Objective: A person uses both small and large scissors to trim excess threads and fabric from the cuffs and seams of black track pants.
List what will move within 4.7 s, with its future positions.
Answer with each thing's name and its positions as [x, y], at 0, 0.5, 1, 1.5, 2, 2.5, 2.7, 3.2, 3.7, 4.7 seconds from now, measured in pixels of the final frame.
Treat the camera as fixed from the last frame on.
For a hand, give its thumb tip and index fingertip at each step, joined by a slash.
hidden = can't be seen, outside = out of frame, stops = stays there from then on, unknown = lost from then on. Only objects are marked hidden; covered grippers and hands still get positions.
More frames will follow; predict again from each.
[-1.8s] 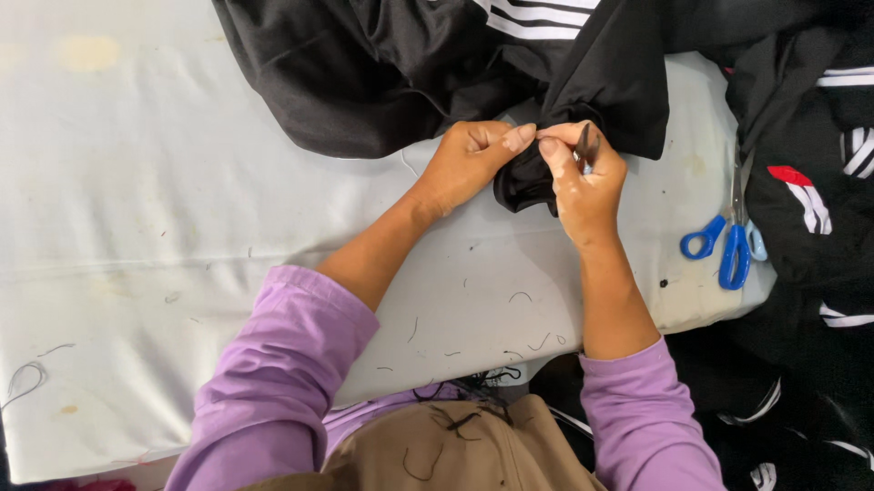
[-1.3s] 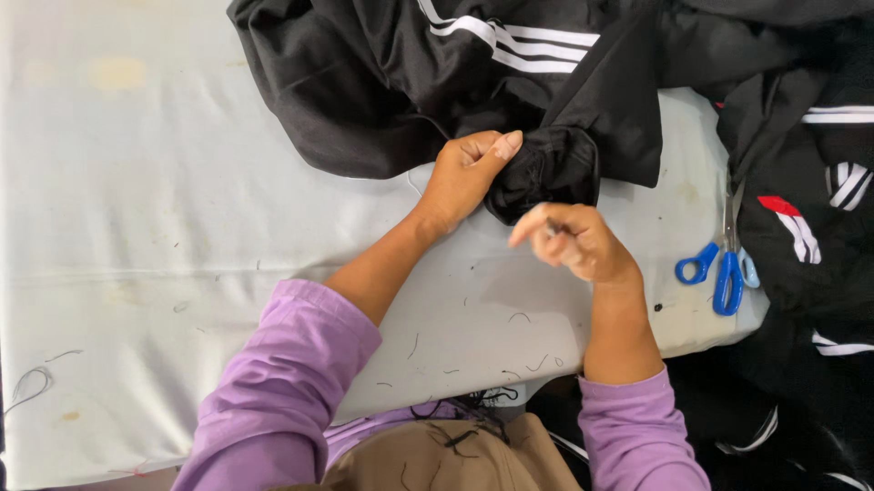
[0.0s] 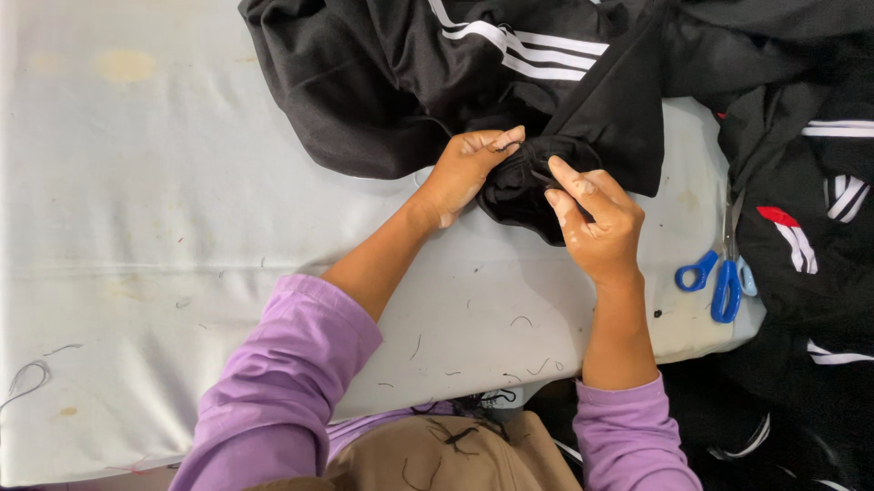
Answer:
small black thread snips: [557, 191] [556, 195] [561, 196] [558, 194] [572, 211] [572, 241] [598, 186] [594, 176] [582, 208] [595, 198]
left hand: [518, 138]/[528, 150] [518, 146]/[524, 160] [524, 146]/[527, 168] [528, 147]/[525, 171] [540, 164]/[535, 188] [527, 154]/[525, 178] [541, 160]/[536, 184] [534, 186]/[546, 179] [533, 168]/[547, 162] [540, 190]/[554, 167]
right hand: [555, 186]/[555, 161] [542, 192]/[544, 162] [552, 190]/[542, 172] [552, 191]/[548, 170] [540, 199]/[553, 175] [532, 245]/[530, 233] [559, 181]/[577, 160] [567, 183]/[563, 192] [551, 199]/[551, 195] [553, 197]/[560, 192]

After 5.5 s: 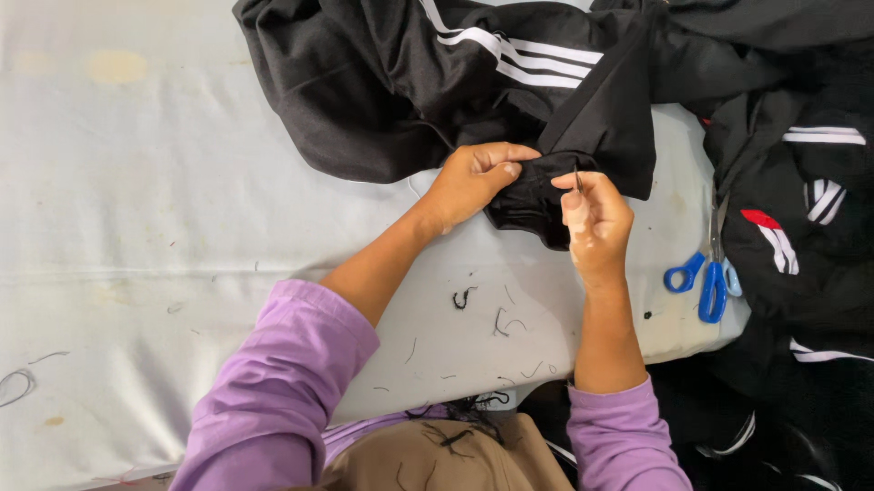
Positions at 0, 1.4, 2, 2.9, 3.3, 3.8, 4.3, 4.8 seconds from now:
small black thread snips: [576, 183] [561, 195] [545, 197] stops
left hand: [520, 169]/[542, 151] [540, 166]/[538, 159] [509, 136]/[506, 157] [522, 150]/[513, 166] [519, 147]/[513, 163] [518, 150]/[513, 165] stops
right hand: [568, 187]/[556, 184] [543, 192]/[551, 192] [528, 199]/[542, 199] [520, 192]/[536, 191] [523, 193]/[537, 191] [523, 193]/[539, 193] [524, 193]/[538, 196] [528, 192]/[534, 199]

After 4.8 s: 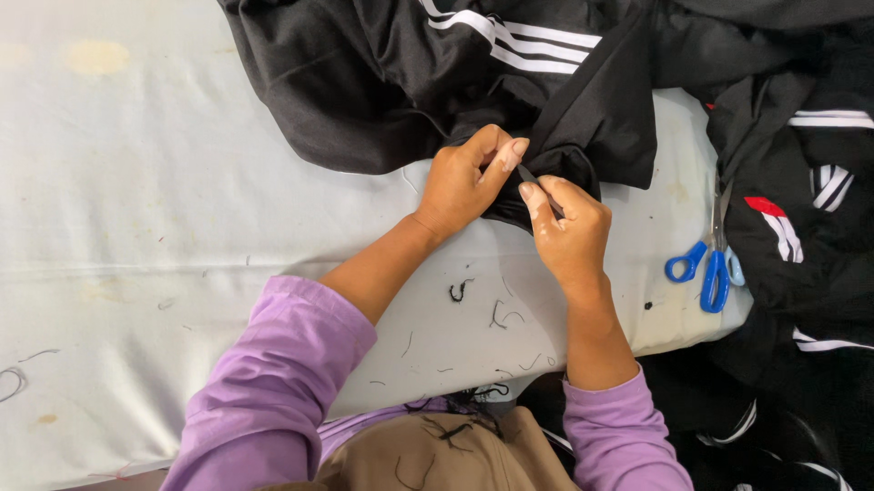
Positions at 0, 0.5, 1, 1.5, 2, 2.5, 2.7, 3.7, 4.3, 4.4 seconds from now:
small black thread snips: [539, 188] [575, 172] [546, 185] [532, 189] [549, 184] [557, 182] [566, 179] [595, 177] [620, 170] [608, 168]
left hand: [519, 143]/[512, 158] [526, 160]/[523, 143] [517, 146]/[513, 156] [510, 137]/[510, 149] [515, 150]/[516, 145] [531, 168]/[535, 150] [531, 173]/[530, 156] [525, 154]/[523, 162] [527, 164]/[528, 171] [512, 136]/[522, 142]
right hand: [525, 183]/[531, 190] [566, 167]/[565, 173] [530, 182]/[535, 183] [518, 184]/[526, 192] [533, 178]/[534, 185] [538, 174]/[540, 176] [546, 171]/[545, 176] [576, 170]/[564, 177] [601, 164]/[588, 164] [588, 163]/[579, 157]

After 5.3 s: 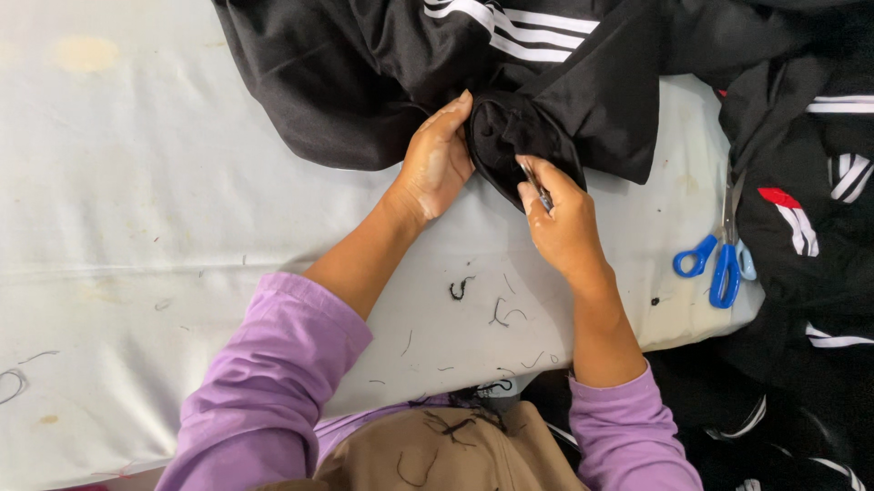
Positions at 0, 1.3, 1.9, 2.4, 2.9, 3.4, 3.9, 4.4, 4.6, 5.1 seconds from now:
small black thread snips: [537, 185] [589, 179] [586, 170] [581, 186] [557, 189] [560, 185] [559, 189] [556, 190] stops
left hand: [472, 94]/[485, 96] [486, 122]/[496, 109] [534, 155]/[532, 149] [546, 191]/[542, 173] [529, 177]/[528, 174] [528, 163]/[522, 167] [533, 161]/[531, 165] [537, 171]/[535, 174] stops
right hand: [521, 182]/[520, 160] [558, 175]/[555, 180] [559, 163]/[554, 168] [554, 172]/[553, 175] [539, 179]/[535, 168] [547, 183]/[536, 175] [538, 186]/[540, 178] [536, 181]/[540, 181] [533, 183]/[538, 182] [532, 176]/[539, 181]

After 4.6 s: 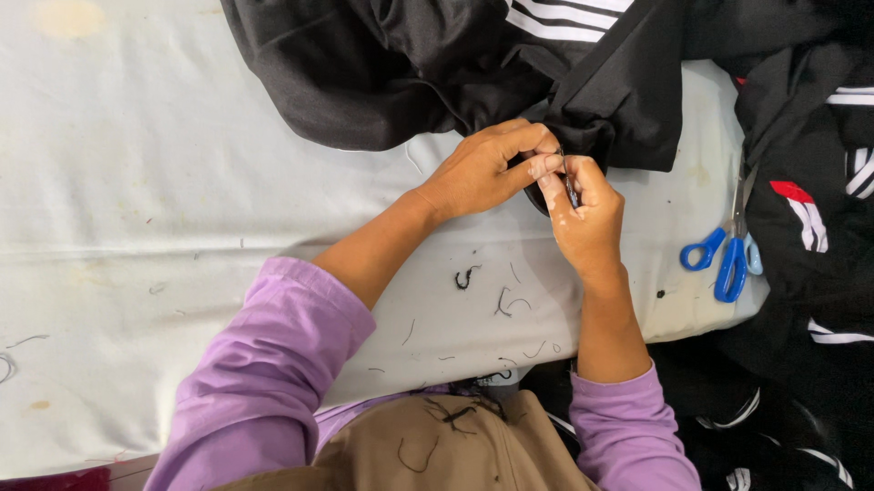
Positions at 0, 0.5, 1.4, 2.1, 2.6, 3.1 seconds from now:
small black thread snips: [569, 181] [566, 177] [599, 171] [600, 171] [586, 166] [571, 193]
left hand: [554, 163]/[551, 165] [553, 159]/[553, 161] [550, 189]/[549, 170] [541, 155]/[534, 155] [536, 150]/[536, 152] [536, 150]/[538, 153]
right hand: [547, 172]/[552, 171] [546, 164]/[553, 170] [566, 164]/[566, 170] [602, 165]/[572, 171] [586, 174]/[581, 152] [561, 196]/[563, 169]

